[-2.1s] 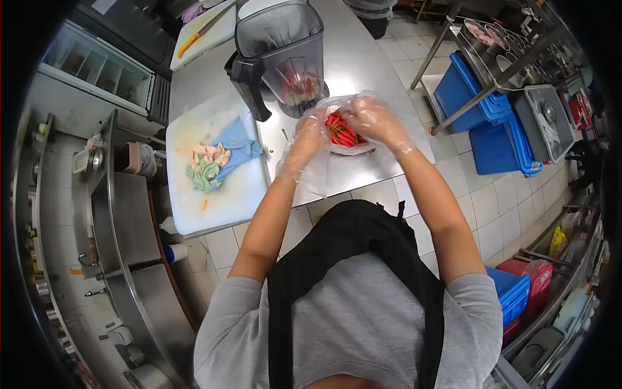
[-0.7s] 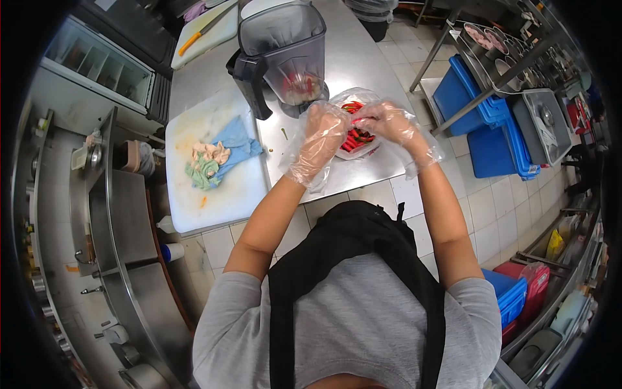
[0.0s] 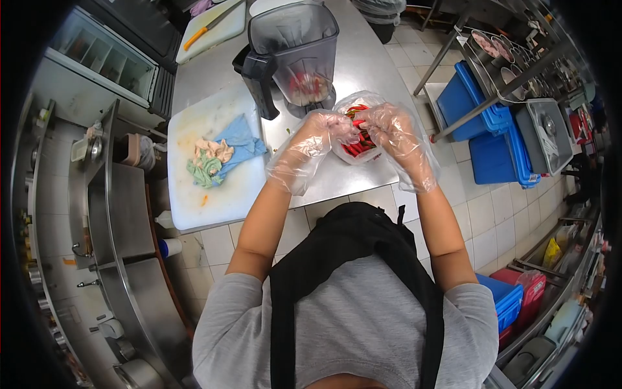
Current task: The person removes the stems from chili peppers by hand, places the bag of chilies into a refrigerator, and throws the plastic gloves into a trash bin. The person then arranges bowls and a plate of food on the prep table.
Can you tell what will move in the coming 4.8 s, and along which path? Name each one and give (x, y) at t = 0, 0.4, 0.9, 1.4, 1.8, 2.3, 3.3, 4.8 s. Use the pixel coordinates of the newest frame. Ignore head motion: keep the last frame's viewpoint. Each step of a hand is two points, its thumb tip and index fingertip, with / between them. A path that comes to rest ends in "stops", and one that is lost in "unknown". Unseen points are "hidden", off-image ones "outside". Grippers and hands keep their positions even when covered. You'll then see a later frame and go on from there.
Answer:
small bunch of red chilies: (358, 123) (355, 120) (374, 77) hidden hidden hidden hidden hidden
small bunch of red chilies: hidden hidden hidden hidden hidden hidden (357, 113) (369, 101)
left hand: (351, 126)/(354, 130) (349, 124)/(353, 127) (296, 111)/(302, 108) (292, 151)/(292, 146) (311, 130)/(317, 121) (343, 132)/(337, 125) (349, 126)/(354, 119) (347, 118)/(348, 123)
right hand: (372, 131)/(363, 118) (361, 125)/(360, 115) (375, 82)/(368, 78) (355, 72)/(355, 64) (364, 116)/(364, 113) (360, 112)/(365, 109) (367, 121)/(362, 111) (365, 105)/(362, 105)

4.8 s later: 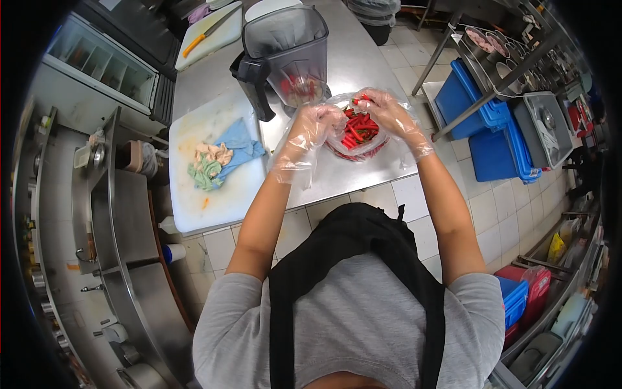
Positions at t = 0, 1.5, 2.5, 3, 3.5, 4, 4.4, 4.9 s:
small bunch of red chilies: hidden hidden hidden hidden (362, 122) (351, 124) (371, 113) (354, 136)
left hand: (340, 117)/(342, 122) (330, 154)/(328, 148) (331, 162)/(334, 143) (341, 140)/(336, 136) (341, 127)/(337, 127) (344, 118)/(340, 125) (294, 146)/(295, 135) (332, 142)/(335, 132)
right hand: (357, 103)/(355, 104) (360, 133)/(359, 121) (362, 127)/(365, 122) (369, 135)/(370, 132) (355, 127)/(353, 132) (356, 126)/(353, 124) (363, 119)/(361, 116) (354, 145)/(352, 139)

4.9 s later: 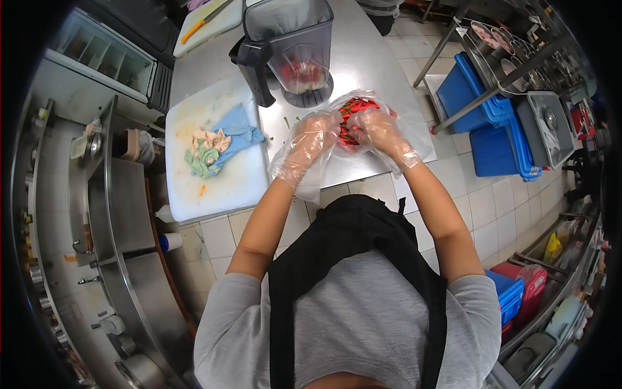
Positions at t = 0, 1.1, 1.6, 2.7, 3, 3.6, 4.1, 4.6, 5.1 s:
small bunch of red chilies: (357, 124) (357, 105) (363, 111) (382, 108) (366, 119) (360, 122) (384, 74) hidden hidden
left hand: (333, 130)/(338, 119) (350, 111)/(350, 108) (353, 115)/(353, 121) (356, 128)/(354, 130) (348, 123)/(345, 121) (346, 124)/(347, 121) (303, 127)/(302, 126) (290, 130)/(291, 121) (308, 123)/(310, 115)
right hand: (357, 134)/(354, 127) (367, 112)/(361, 107) (358, 118)/(357, 117) (366, 110)/(367, 109) (359, 124)/(357, 114) (359, 123)/(357, 119) (378, 75)/(369, 85) (274, 17)/(277, 9) (357, 128)/(357, 122)

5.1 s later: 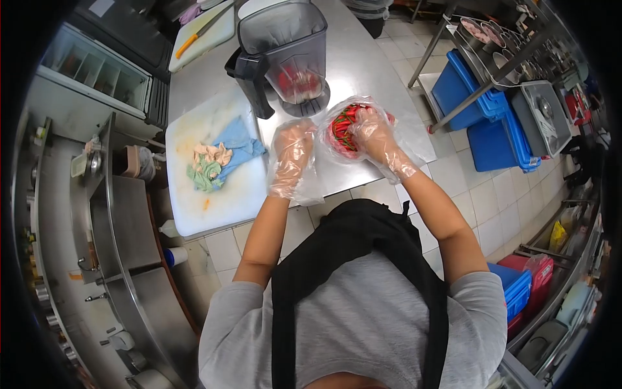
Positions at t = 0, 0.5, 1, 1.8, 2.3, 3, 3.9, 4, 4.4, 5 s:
red chili pepper: hidden (345, 120) (358, 84) hidden hidden hidden hidden hidden hidden hidden
red chili pepper: hidden hidden hidden hidden (353, 110) (352, 57) hidden hidden hidden hidden
red chili pepper: hidden hidden hidden hidden hidden hidden (353, 115) (355, 117) (353, 123) (354, 96)
left hand: (308, 133)/(310, 124) (341, 125)/(343, 121) (311, 130)/(308, 122) (331, 130)/(330, 124) (339, 120)/(345, 119) (313, 132)/(312, 129) (341, 125)/(347, 115) (344, 120)/(349, 112) (344, 133)/(342, 131) (334, 134)/(339, 135)
right hand: (356, 134)/(356, 128) (352, 127)/(351, 119) (354, 88)/(354, 84) (372, 130)/(372, 123) (363, 111)/(360, 106) (355, 56)/(349, 54) (363, 124)/(364, 118) (363, 124)/(362, 117) (360, 127)/(354, 119) (357, 101)/(352, 98)

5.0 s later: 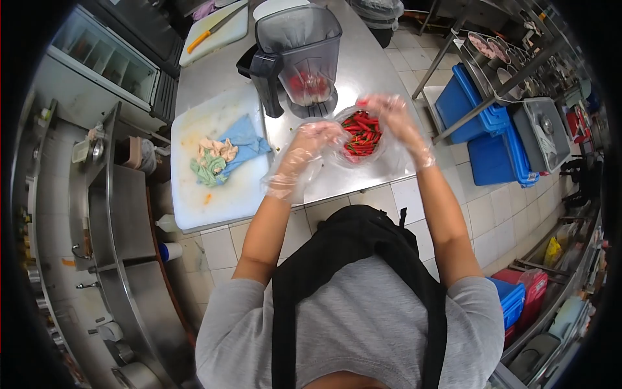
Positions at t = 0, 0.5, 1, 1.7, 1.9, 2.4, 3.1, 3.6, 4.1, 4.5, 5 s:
small bunch of red chilies: hidden hidden hidden hidden hidden (353, 124) (352, 133) (346, 9) hidden hidden hidden
red chili pepper: hidden hidden hidden hidden hidden hidden hidden hidden hidden (370, 110) (368, 125)
left hand: (342, 136)/(346, 138) (295, 138)/(294, 129) (350, 147)/(348, 138) (355, 140)/(354, 136) (356, 141)/(357, 139) (344, 128)/(343, 125) (346, 133)/(347, 137) (315, 135)/(312, 132) (314, 130)/(314, 122) (348, 127)/(347, 117) (358, 130)/(360, 121)
right hand: (365, 106)/(361, 104) (347, 49)/(351, 45) (367, 138)/(368, 132) (375, 122)/(371, 117) (379, 118)/(374, 113) (359, 127)/(359, 122) (356, 137)/(352, 134) (345, 13)/outside (372, 111)/(373, 108) (369, 121)/(371, 118) (374, 120)/(371, 120)

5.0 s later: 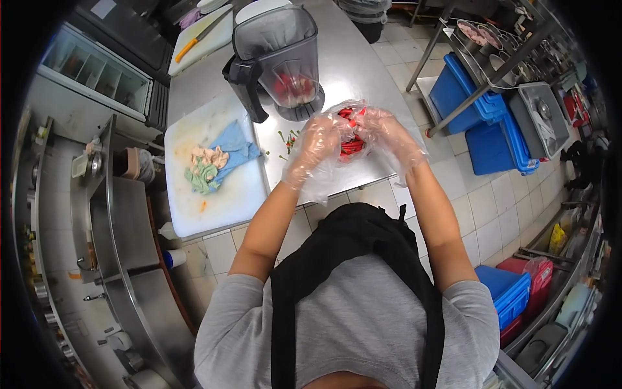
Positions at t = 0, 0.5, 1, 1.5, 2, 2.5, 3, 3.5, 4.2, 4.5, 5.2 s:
red chili pepper: (354, 123) (338, 13) hidden hidden hidden hidden hidden hidden hidden hidden hidden
small bunch of red chilies: hidden hidden hidden hidden hidden hidden hidden (344, 128) (376, 113) (372, 129) (347, 125)
left hand: (344, 128)/(346, 119) (302, 135)/(301, 131) (267, 138)/(266, 137) (337, 145)/(336, 136) (321, 149)/(319, 131) (333, 140)/(334, 135) (331, 141)/(325, 142) (331, 131)/(335, 128) (336, 142)/(332, 140) (340, 134)/(336, 133) (330, 119)/(331, 121)
right hand: (359, 117)/(357, 117) (347, 16)/(344, 8) (382, 61)/(383, 75) (351, 136)/(353, 132) (346, 144)/(346, 141) (353, 131)/(357, 129) (352, 148)/(352, 144) (348, 135)/(348, 126) (368, 115)/(364, 111) (353, 133)/(356, 134) (341, 127)/(342, 123)

